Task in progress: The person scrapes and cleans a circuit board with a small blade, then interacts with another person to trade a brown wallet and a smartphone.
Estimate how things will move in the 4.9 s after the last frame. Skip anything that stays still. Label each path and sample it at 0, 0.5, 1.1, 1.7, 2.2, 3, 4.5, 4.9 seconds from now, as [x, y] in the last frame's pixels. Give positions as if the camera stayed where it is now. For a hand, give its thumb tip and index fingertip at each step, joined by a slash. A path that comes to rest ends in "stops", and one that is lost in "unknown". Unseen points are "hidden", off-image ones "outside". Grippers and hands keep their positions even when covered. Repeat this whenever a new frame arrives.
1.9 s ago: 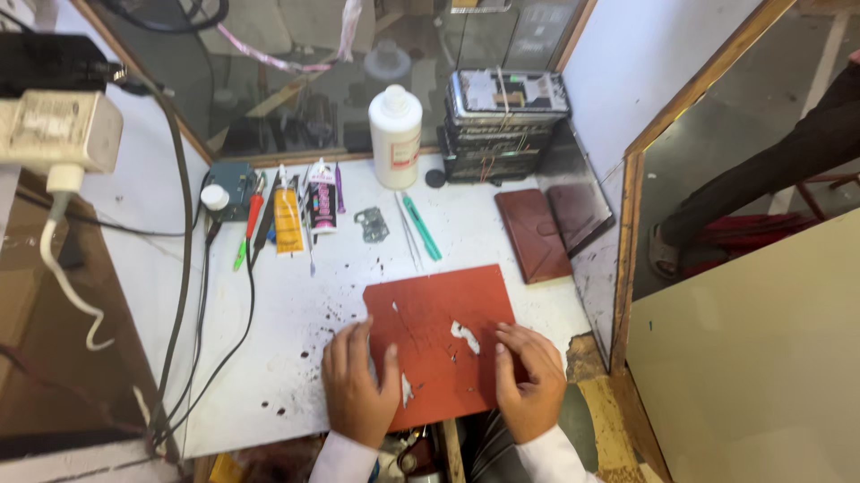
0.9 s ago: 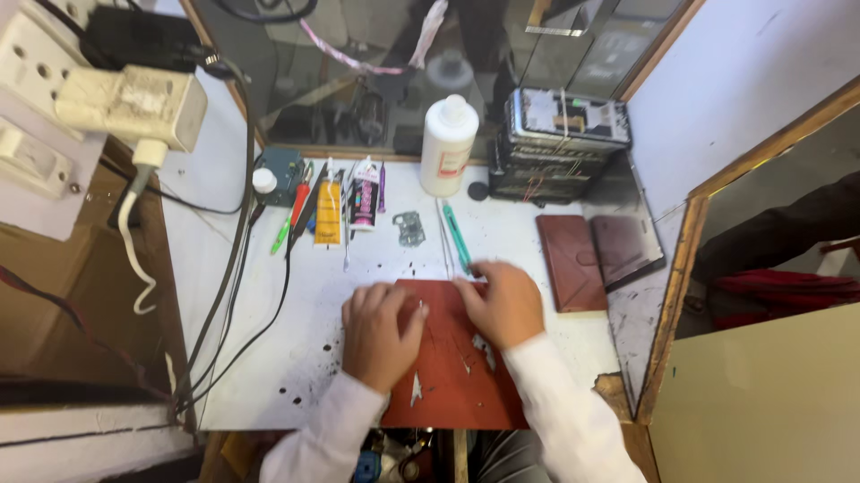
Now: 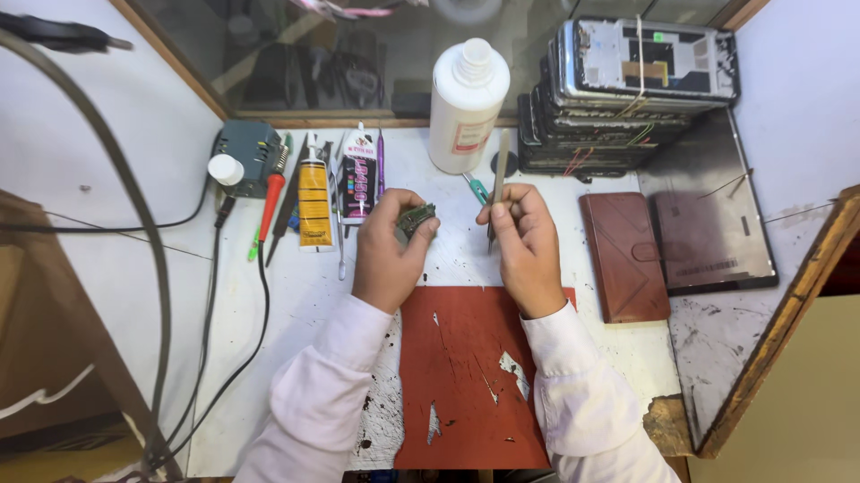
small green circuit board: [415, 219] [427, 254] [405, 214] [418, 201] [420, 205] [430, 200] [415, 192] [415, 194]
metal tweezers: [499, 188] [443, 207] [442, 231] [528, 185] [525, 204] [517, 217] [509, 214] [465, 236]
left hand: [441, 223]/[424, 202] [435, 221]/[412, 170] [411, 212]/[391, 183] [426, 213]/[418, 189] [426, 230]/[419, 185] [424, 218]/[421, 182] [412, 209]/[401, 178] [412, 208]/[401, 179]
right hand: [498, 207]/[494, 202] [453, 242]/[455, 229] [436, 264]/[445, 265] [505, 200]/[491, 216] [515, 205]/[477, 219] [472, 215]/[483, 200] [486, 204]/[485, 193] [474, 224]/[482, 214]

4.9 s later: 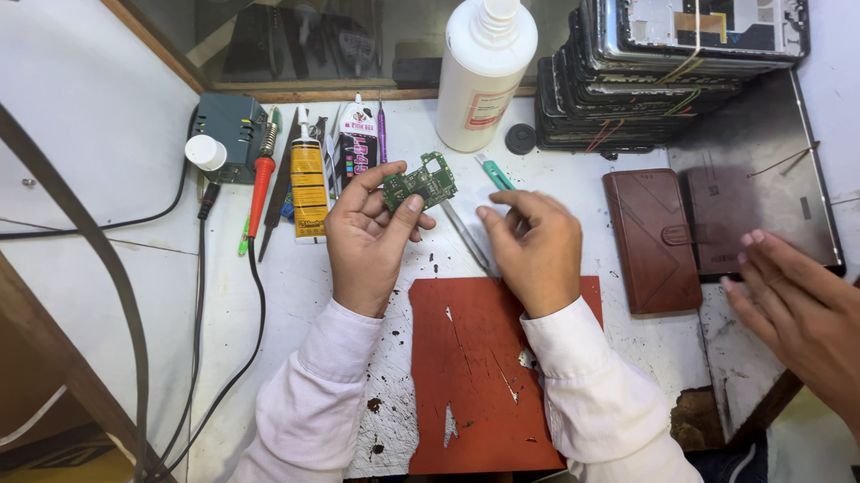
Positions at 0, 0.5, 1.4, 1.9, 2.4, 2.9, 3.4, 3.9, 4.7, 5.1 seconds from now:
small green circuit board: [419, 184] [421, 182] hidden hidden hidden hidden [470, 255] [449, 224] [427, 190] [429, 193]
teal-handled blade knife: [494, 174] [505, 195] [586, 159] [608, 169] [606, 171] [575, 175] [534, 171] [503, 227] [482, 211] [475, 209]
tablet screen panel with metal back: [755, 181] [755, 181] [744, 195] [766, 177] [757, 169] stops
left hand: [416, 199]/[402, 166] [421, 200]/[407, 166] [850, 315]/[850, 309] [857, 305]/[848, 305] [822, 325]/[814, 309] [774, 365]/[818, 307] [466, 218]/[457, 187] [433, 203]/[415, 169] [436, 207]/[410, 188] [436, 211]/[409, 193]
right hand: [485, 214]/[494, 202] [510, 212]/[511, 184] [835, 428]/[842, 401] outside/[825, 381] outside [577, 205]/[573, 185] [526, 199]/[518, 185] [466, 232]/[469, 194] [475, 215]/[473, 187] [470, 216]/[467, 191]

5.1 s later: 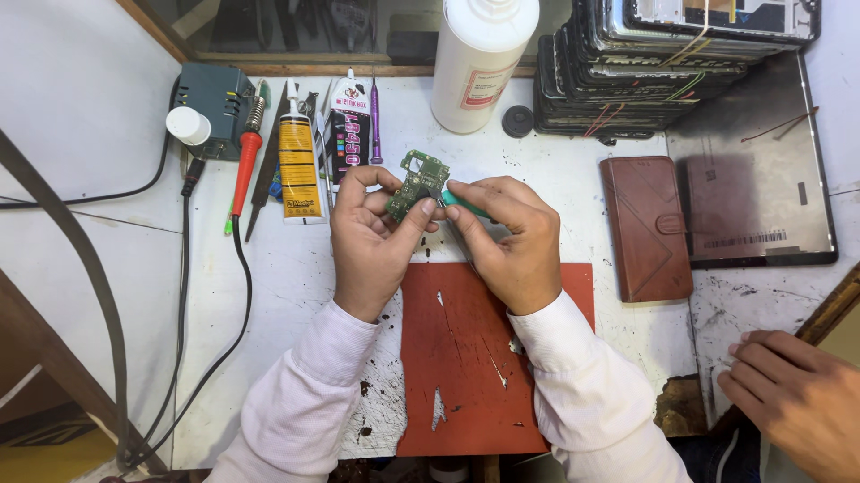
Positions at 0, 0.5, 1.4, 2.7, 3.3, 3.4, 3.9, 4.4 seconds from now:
teal-handled blade knife: [464, 203] [483, 211] [472, 214] [467, 217] [464, 218] [464, 218] [464, 216] [488, 234]
left hand: [425, 202]/[397, 182] [423, 203]/[391, 156] [431, 205]/[418, 180] [431, 206]/[418, 183] [431, 206]/[418, 182] [432, 206]/[419, 182] [430, 206]/[421, 186] [416, 194]/[413, 177]
right hand: [459, 209]/[457, 183] [464, 204]/[463, 183] [449, 215]/[454, 191] [446, 218]/[453, 196] [445, 218]/[451, 195] [444, 218]/[450, 195] [445, 219]/[451, 193] [481, 194]/[465, 185]

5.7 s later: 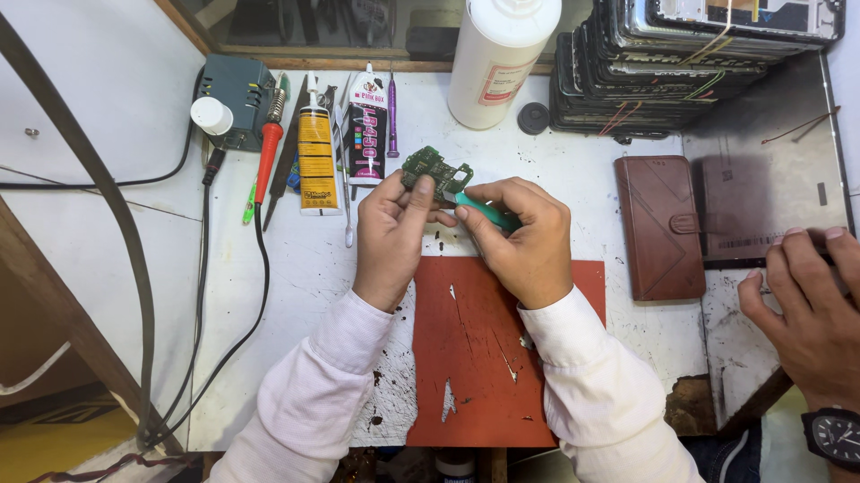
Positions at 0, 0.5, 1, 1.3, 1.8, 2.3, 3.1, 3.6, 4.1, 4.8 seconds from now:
small green circuit board: [437, 174] [438, 168] [442, 168] [437, 165] [442, 169] [455, 173] [473, 151] [506, 158] [530, 163] [558, 172]
teal-handled blade knife: [484, 211] [485, 209] [486, 213] [489, 209] [493, 199] [502, 205] [510, 183] [537, 187] [559, 192] [578, 188]
tablet screen panel with metal back: [766, 164] [766, 164] [766, 164] [766, 164] [766, 164] [766, 164] outside [857, 292] [678, 281] outside
left hand: [432, 182]/[443, 177] [450, 196]/[441, 174] [451, 198]/[443, 176] [444, 192]/[441, 171] [442, 195]/[428, 153] [451, 204]/[439, 152] outside [768, 331]/[827, 337] [596, 302]/[671, 301] outside
right hand: [464, 211]/[473, 196] [465, 208]/[478, 194] [464, 208]/[478, 199] [469, 204]/[478, 196] [480, 194]/[483, 186] [478, 203]/[483, 189] [493, 192]/[497, 184] [650, 368]/[666, 360] [718, 437]/[680, 418] outside

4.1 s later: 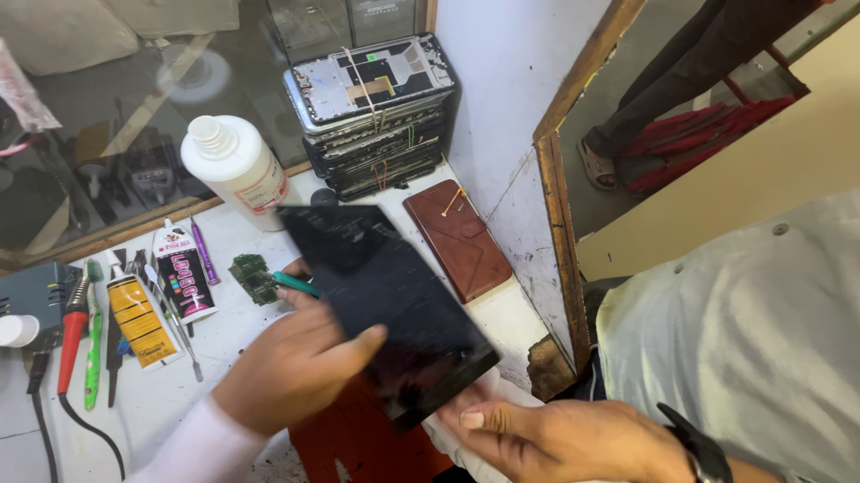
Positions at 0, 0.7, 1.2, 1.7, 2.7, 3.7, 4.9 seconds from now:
small green circuit board: [254, 278] [262, 280] [261, 279] [259, 283] [269, 282] [234, 283] [223, 300]
teal-handled blade knife: [296, 283] [290, 280] [301, 284] [300, 289] [300, 282] [284, 289] [280, 293]
tablet screen panel with metal back: [387, 309] [481, 161] [505, 183] [502, 184] [481, 178] stops
left hand: [349, 354]/[382, 329] [481, 228]/[513, 216] [547, 250]/[504, 192] [567, 266]/[490, 189] [464, 224]/[457, 194] [233, 298]/[207, 274] [229, 310]/[212, 299]
right hand: [514, 393]/[474, 399] [599, 399]/[553, 436] [632, 344]/[586, 314] [355, 320]/[350, 296] [300, 289]/[301, 282] [264, 297]/[268, 282] [261, 304]/[263, 276]

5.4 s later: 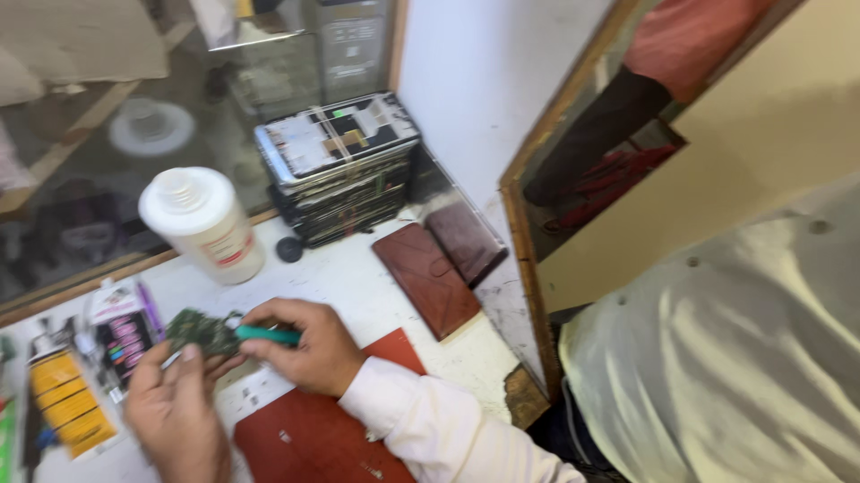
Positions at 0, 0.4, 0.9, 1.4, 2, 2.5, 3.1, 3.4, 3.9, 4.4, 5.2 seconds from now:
small green circuit board: [203, 333] [201, 335] [201, 336] [205, 335] [209, 335] [212, 334] [219, 341] [220, 339] [216, 330] stops
left hand: [191, 350]/[185, 335] [190, 355]/[180, 340] [188, 354]/[178, 339] [193, 353]/[183, 339] [198, 354]/[188, 341] [200, 352]/[191, 341] [206, 353]/[195, 336] [221, 354]/[190, 330] [231, 353]/[176, 320] [234, 354]/[170, 322] [237, 352]/[177, 321]
right hand: [253, 342]/[252, 319] [251, 349]/[251, 326] [250, 350]/[251, 329] [255, 350]/[255, 330] [258, 345]/[258, 327] [257, 353]/[257, 334] [255, 344]/[255, 324] [254, 345]/[251, 324] [253, 355]/[253, 332] stops

